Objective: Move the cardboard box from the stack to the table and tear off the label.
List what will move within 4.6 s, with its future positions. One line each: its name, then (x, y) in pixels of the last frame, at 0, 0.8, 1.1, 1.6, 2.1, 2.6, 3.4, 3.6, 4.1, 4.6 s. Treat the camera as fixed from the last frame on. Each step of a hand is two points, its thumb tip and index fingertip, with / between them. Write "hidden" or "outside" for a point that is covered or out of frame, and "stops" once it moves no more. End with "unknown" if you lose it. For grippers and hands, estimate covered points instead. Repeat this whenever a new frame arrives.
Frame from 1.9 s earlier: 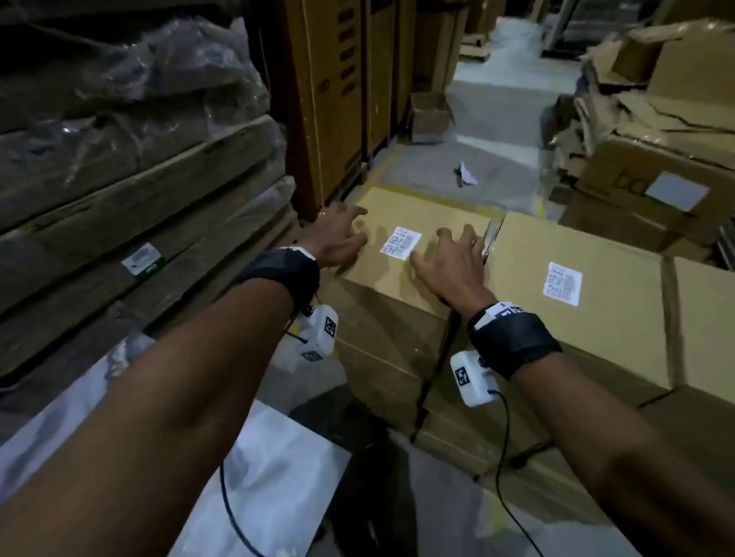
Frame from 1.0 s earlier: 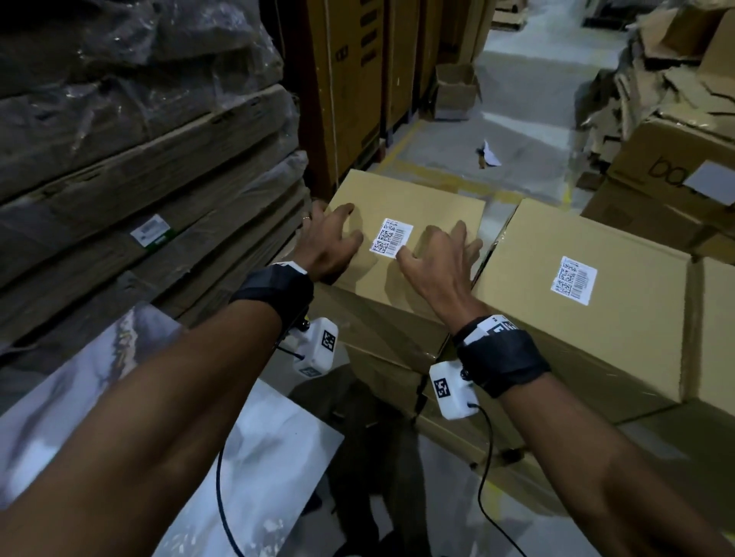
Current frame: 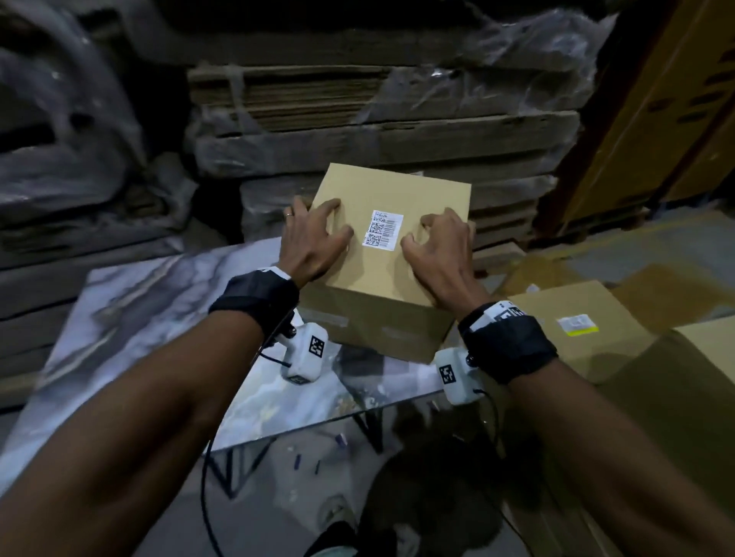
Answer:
tan cardboard box: (382, 257) (226, 307) (221, 314) (226, 315) stops
white barcode label: (382, 231) (213, 278) (207, 286) stops
left hand: (347, 227)/(335, 204) (177, 287)/(164, 265) (173, 294)/(156, 273) (175, 279)/(178, 256) (179, 286)/(184, 258) stops
right hand: (409, 233)/(420, 237) (229, 270)/(249, 264) (221, 276)/(240, 270) (215, 276)/(225, 268) (207, 273)/(199, 272) (203, 276)/(191, 273) (204, 280)/(203, 279) (205, 281)/(202, 276) (206, 282)/(204, 278) (216, 305)/(212, 285)

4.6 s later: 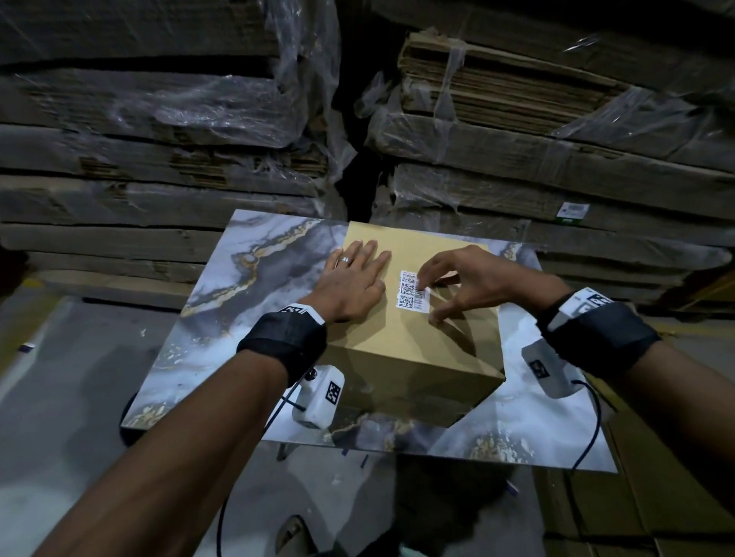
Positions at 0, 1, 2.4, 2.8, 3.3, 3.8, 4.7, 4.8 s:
right hand: (429, 318)/(419, 291) (420, 295)/(432, 273) (427, 294)/(430, 287) (427, 291)/(429, 279) (427, 293)/(429, 282) (426, 287)/(429, 284) (426, 291)/(432, 292) (426, 289)/(433, 292)

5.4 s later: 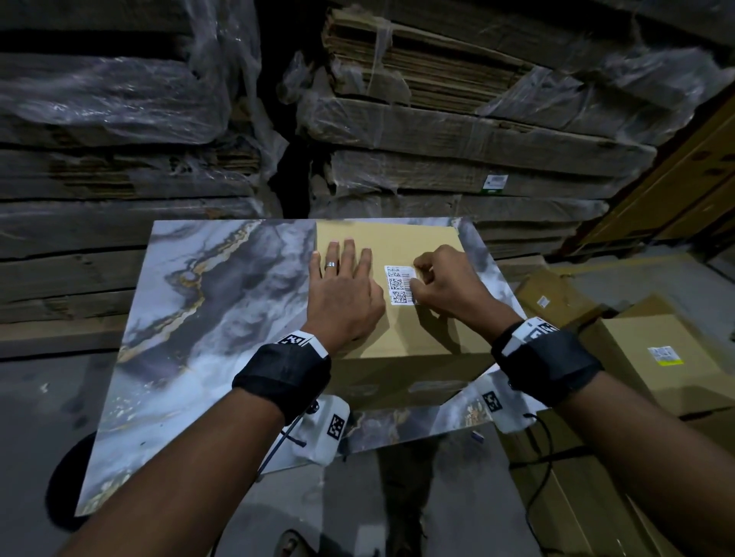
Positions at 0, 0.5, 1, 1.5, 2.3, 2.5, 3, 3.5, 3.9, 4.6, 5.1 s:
right hand: (410, 281)/(421, 284) (409, 286)/(423, 285) (411, 284)/(420, 276) (421, 278)/(417, 286) (414, 268)/(420, 260) (416, 270)/(419, 262) (415, 270)/(414, 273) (416, 265)/(419, 257) (406, 270)/(418, 279) (419, 267)/(418, 260) (405, 276)/(420, 278)

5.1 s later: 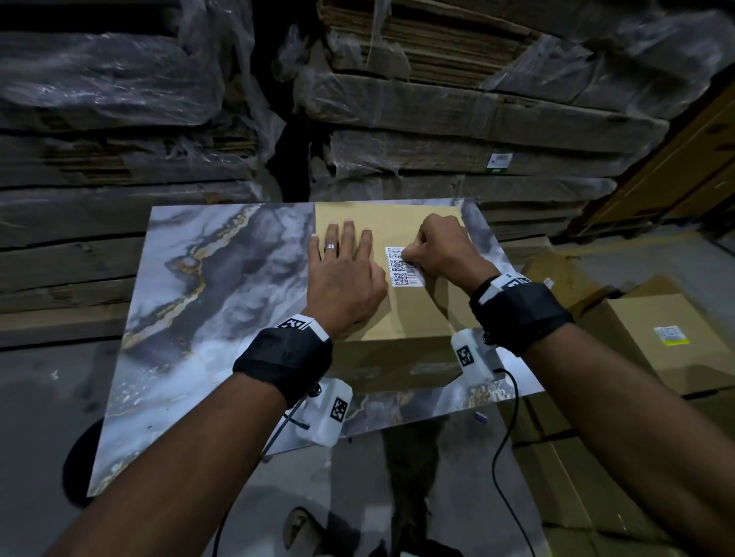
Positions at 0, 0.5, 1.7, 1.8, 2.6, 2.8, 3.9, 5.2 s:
right hand: (407, 258)/(422, 260) (422, 242)/(422, 245) (415, 256)/(422, 261) (415, 256)/(421, 259) (403, 250)/(421, 257) (422, 249)/(427, 260) (407, 249)/(425, 257) (418, 258)/(427, 267)

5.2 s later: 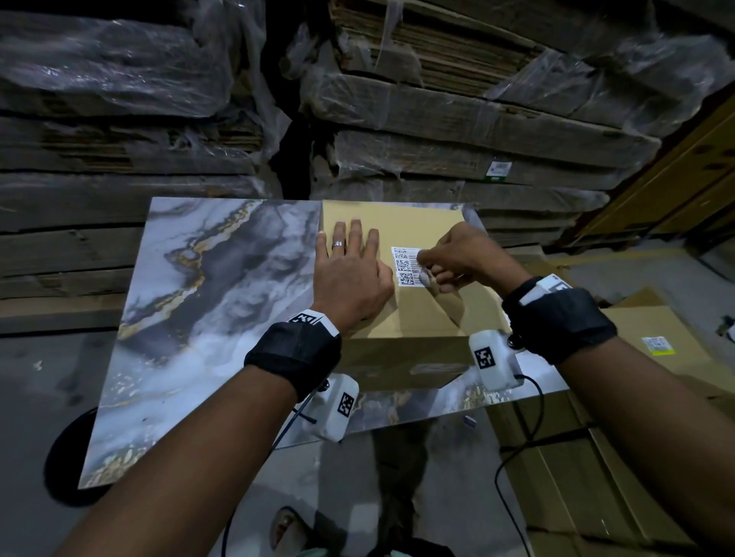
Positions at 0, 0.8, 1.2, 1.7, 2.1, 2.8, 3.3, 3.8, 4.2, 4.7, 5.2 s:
left hand: (382, 262)/(371, 229) (380, 261)/(366, 227) (383, 261)/(368, 227) (404, 288)/(405, 258) (415, 280)/(406, 271) (413, 279)/(396, 277) (411, 277)/(394, 274) (399, 278)/(394, 274) (401, 281)/(409, 278) (400, 278)/(395, 273) (392, 274)/(396, 264)
right hand: (423, 260)/(431, 269) (407, 262)/(388, 244) (408, 260)/(394, 254) (432, 247)/(420, 244) (430, 254)/(421, 243) (429, 250)/(418, 244) stops

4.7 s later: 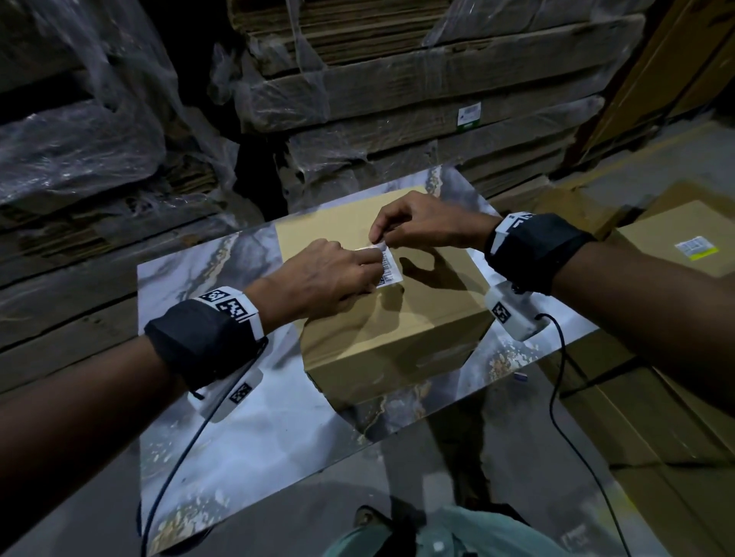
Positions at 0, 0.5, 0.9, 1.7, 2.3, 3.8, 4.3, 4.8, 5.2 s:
white barcode label: (386, 265) (388, 264) (386, 266) (371, 261) stops
left hand: (367, 281)/(361, 276) (359, 278)/(360, 267) (360, 268)/(360, 263) (372, 293)/(353, 252) (367, 295)/(349, 247) stops
right hand: (385, 239)/(375, 241) (385, 241)/(375, 243) (387, 253)/(381, 252) (373, 273)/(386, 276) (374, 260)/(391, 271) (386, 280)/(392, 272) (387, 267)/(393, 266) (388, 263)/(394, 265) (391, 258)/(398, 266)

